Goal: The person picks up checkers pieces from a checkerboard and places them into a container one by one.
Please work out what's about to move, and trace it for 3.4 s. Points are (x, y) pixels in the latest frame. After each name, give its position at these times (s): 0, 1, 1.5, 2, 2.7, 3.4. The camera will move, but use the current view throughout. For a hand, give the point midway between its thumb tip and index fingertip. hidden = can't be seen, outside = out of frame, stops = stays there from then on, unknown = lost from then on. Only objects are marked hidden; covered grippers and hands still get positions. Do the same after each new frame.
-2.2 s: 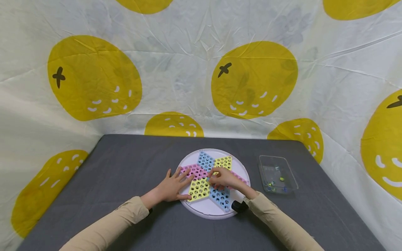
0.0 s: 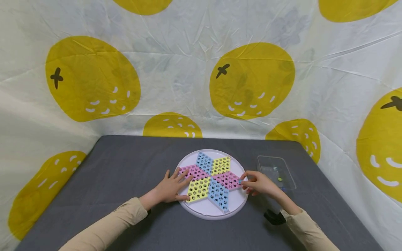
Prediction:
light blue checkers marble: (240, 181) (259, 179) (269, 174) (275, 168) (280, 166) hidden
right hand: (245, 183) (264, 180) (274, 175) (281, 168) (285, 166) (280, 168)

